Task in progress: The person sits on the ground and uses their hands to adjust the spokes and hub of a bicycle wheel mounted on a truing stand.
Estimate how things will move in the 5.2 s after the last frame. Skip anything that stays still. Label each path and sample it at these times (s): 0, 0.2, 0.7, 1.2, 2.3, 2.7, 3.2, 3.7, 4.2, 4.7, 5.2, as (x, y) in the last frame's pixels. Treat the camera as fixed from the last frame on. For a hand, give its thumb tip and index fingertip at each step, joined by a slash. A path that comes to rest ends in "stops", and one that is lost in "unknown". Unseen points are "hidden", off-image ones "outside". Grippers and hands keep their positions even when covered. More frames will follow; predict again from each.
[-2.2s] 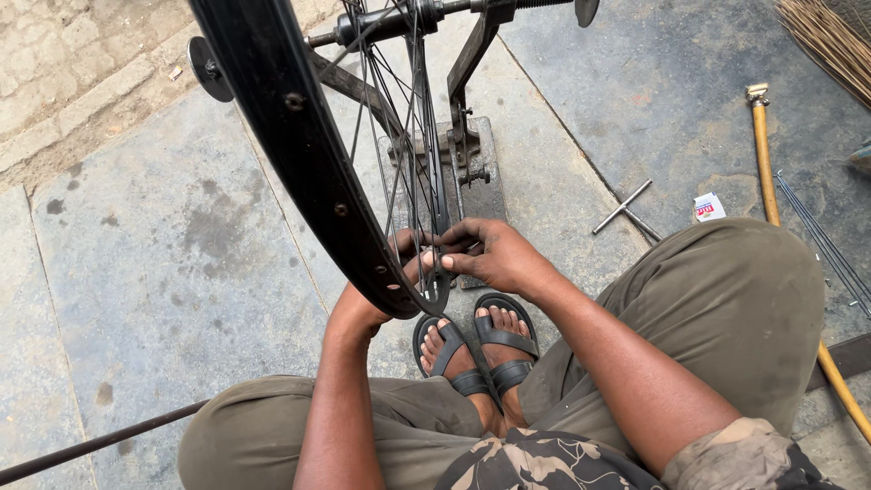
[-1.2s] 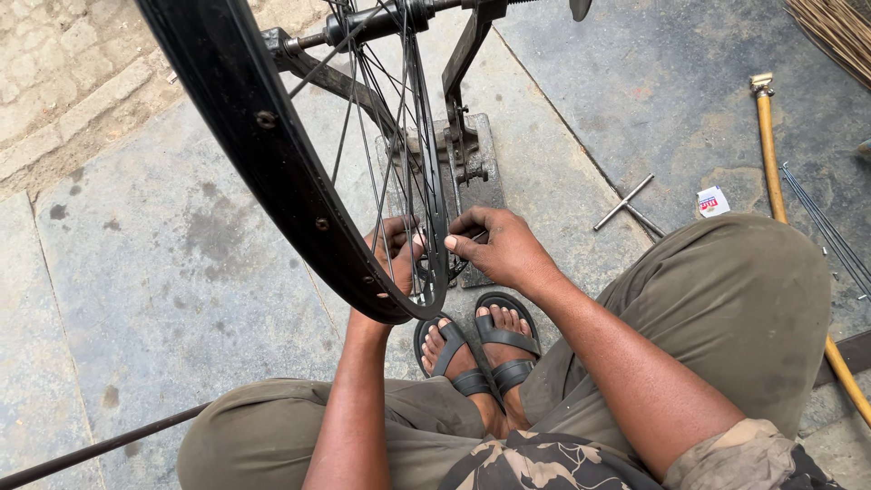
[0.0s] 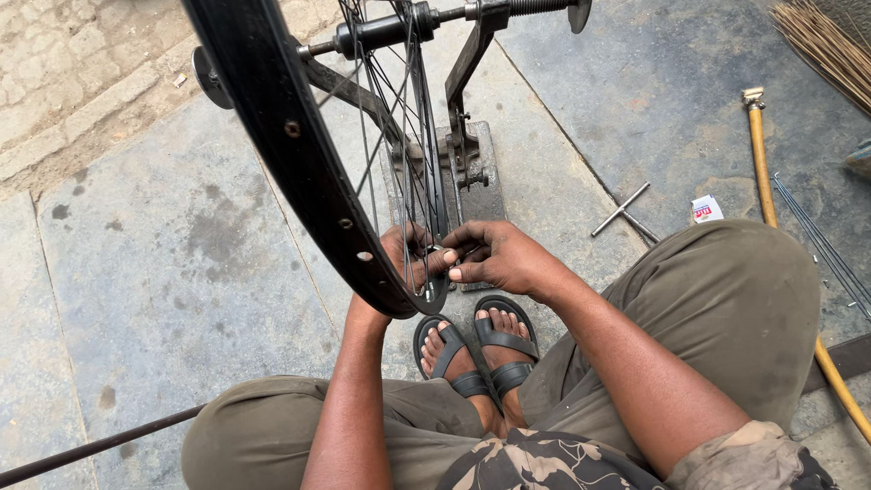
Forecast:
small round metal spoke wrench: (441, 259) (441, 257) (425, 249) (430, 248) (440, 262) (433, 256) (434, 257) (429, 260) (444, 254) (438, 254) (438, 250)
left hand: (457, 256)/(426, 249) (437, 236)/(428, 251) (427, 251)/(415, 227) (428, 243)/(419, 227) (437, 247)/(423, 243) (420, 252)/(426, 246) (423, 241)/(413, 256) (418, 231)/(427, 234) (424, 235)/(426, 239) (416, 226)/(420, 245) (411, 220)/(433, 235)
right hand: (452, 277)/(448, 245) (450, 268)/(451, 243) (450, 252)/(457, 235) (454, 247)/(458, 235) (446, 263)/(445, 251) (444, 259)/(449, 250) (442, 266)/(446, 244) (436, 258)/(435, 245) (447, 252)/(441, 241) (449, 246)/(439, 239) (444, 254)/(445, 238)

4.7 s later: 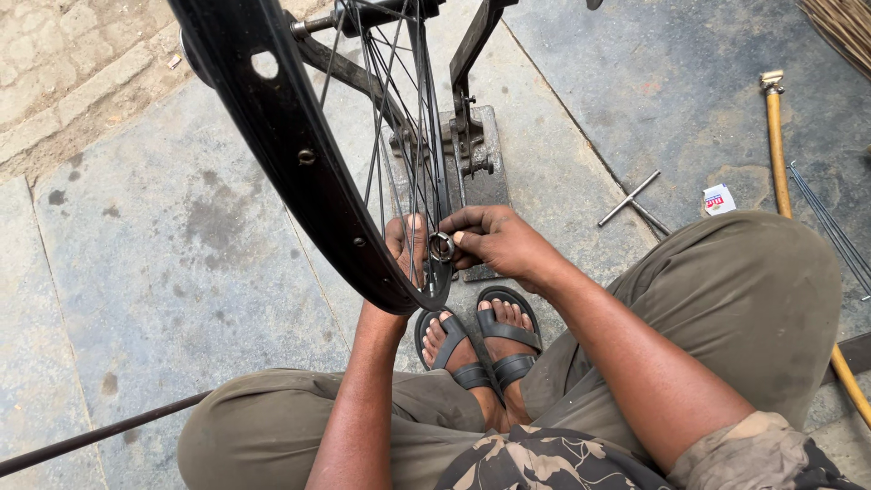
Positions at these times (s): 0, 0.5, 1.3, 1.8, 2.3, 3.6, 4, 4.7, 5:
left hand: (418, 218)/(423, 236) (413, 212)/(436, 227) (423, 230)/(433, 233) (439, 243)/(436, 255) (416, 224)/(414, 215) (424, 233)/(420, 220) (428, 232)/(427, 226) (424, 230)/(432, 230) (422, 239)/(428, 227)
right hand: (453, 238)/(442, 231) (448, 247)/(448, 230) (453, 243)/(457, 232) (443, 267)/(439, 235) (446, 252)/(449, 244) (447, 242)/(450, 222) (445, 243)/(438, 229) (446, 248)/(440, 235) (445, 238)/(453, 228)

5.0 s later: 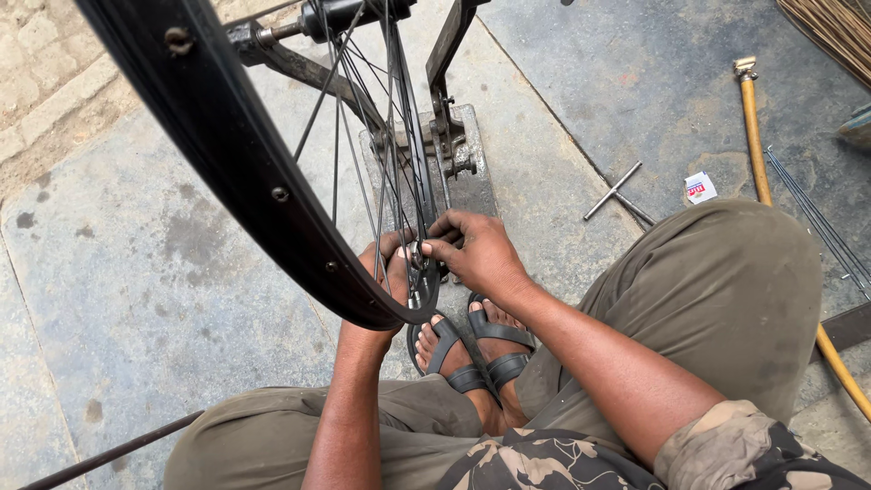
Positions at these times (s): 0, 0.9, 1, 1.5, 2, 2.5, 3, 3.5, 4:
black spoked bicycle wheel: (299, 150) (289, 146) (284, 146) (284, 153) (299, 155) (306, 156) (315, 164) (301, 156) (289, 157)
left hand: (402, 250)/(408, 238) (395, 232)/(399, 270) (393, 235)/(400, 269) (403, 233)/(402, 231) (399, 233)/(402, 228) (397, 232)/(406, 233) (402, 233)/(417, 237) (410, 255)/(411, 245) (405, 248)/(399, 231)
right hand: (426, 248)/(434, 237) (422, 266)/(423, 255) (422, 268)/(421, 258) (438, 249)/(429, 233) (427, 252)/(420, 244) (428, 256)/(425, 245) (427, 262)/(425, 245) (427, 257)/(438, 247) (431, 248)/(440, 238)

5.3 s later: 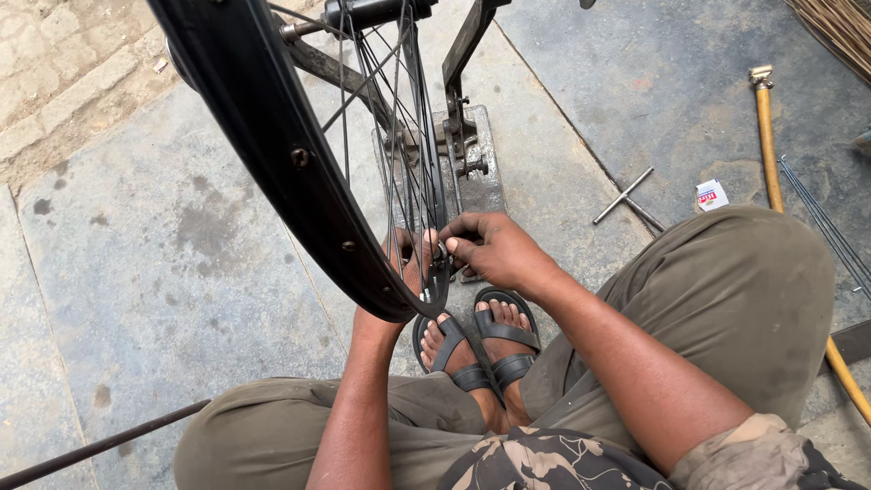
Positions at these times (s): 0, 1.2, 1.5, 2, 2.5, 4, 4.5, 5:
small round metal spoke wrench: (441, 250) (430, 258) (437, 241) (443, 246) (434, 250) (437, 256) (445, 233) (436, 252)
left hand: (431, 237)/(416, 259) (411, 231)/(410, 234) (420, 233)/(417, 230) (425, 235)/(422, 236) (407, 222)/(421, 226) (407, 232)/(413, 246) (420, 238)/(427, 234) (428, 234)/(425, 238)
right hand: (447, 245)/(442, 244) (435, 258)/(430, 244) (442, 241)/(440, 227) (445, 245)/(443, 233) (439, 259)/(435, 235) (445, 257)/(446, 244) (455, 235)/(454, 220) (443, 247)/(441, 237)

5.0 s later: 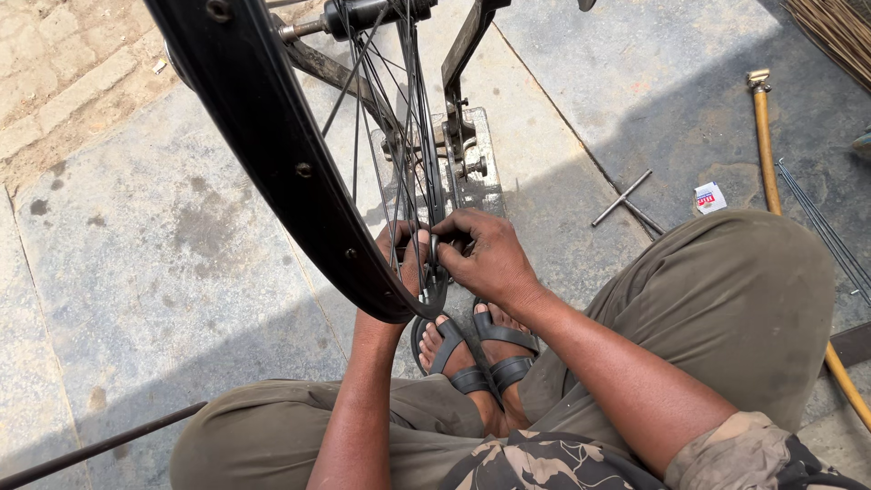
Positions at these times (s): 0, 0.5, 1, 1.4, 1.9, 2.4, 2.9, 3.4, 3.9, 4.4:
left hand: (425, 233)/(423, 237) (433, 232)/(424, 228) (423, 224)/(416, 233) (399, 218)/(415, 223) (416, 224)/(420, 223) (418, 231)/(420, 247) (428, 242)/(433, 222) (439, 249)/(431, 229) (411, 222)/(416, 243) (406, 226)/(412, 222)
right hand: (441, 245)/(438, 235) (438, 267)/(435, 239) (436, 260)/(431, 234) (434, 256)/(432, 234) (444, 240)/(445, 226) (442, 245)/(451, 236) (449, 263)/(440, 233) (440, 271)/(437, 234) (439, 259)/(443, 238) (441, 255)/(440, 239)

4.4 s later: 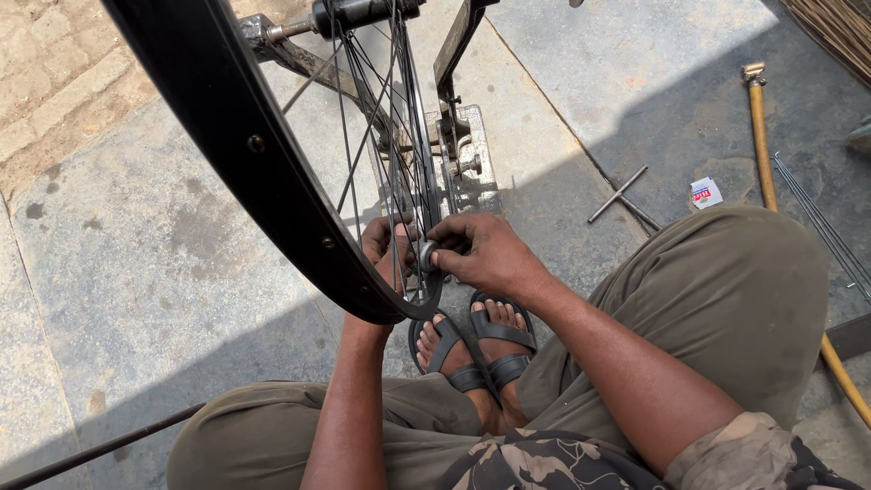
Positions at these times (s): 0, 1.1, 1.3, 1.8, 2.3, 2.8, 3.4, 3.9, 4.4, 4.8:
black spoked bicycle wheel: (309, 147) (310, 151) (311, 151) (315, 155) (310, 150) (306, 151) (307, 148) (322, 151) stops
small round metal spoke wrench: (427, 256) (423, 244) (426, 246) (429, 248) (429, 243) (426, 253) (425, 259) (424, 255) (428, 260) (458, 228)
left hand: (401, 229)/(407, 225) (413, 235)/(411, 227) (409, 234)/(413, 229) (416, 232)/(416, 230) (418, 240)/(427, 241) (408, 232)/(403, 242) (412, 230)/(414, 236) (410, 231)/(410, 234) (413, 230)/(411, 235) (419, 233)/(414, 237)
right hand: (436, 257)/(435, 242) (432, 246)/(431, 231) (426, 254)/(429, 232) (431, 254)/(434, 238) (438, 250)/(437, 232) (438, 251)/(439, 238) (431, 256)/(430, 244) (437, 254)/(431, 238) (436, 253)/(431, 241) (466, 227)/(455, 212)

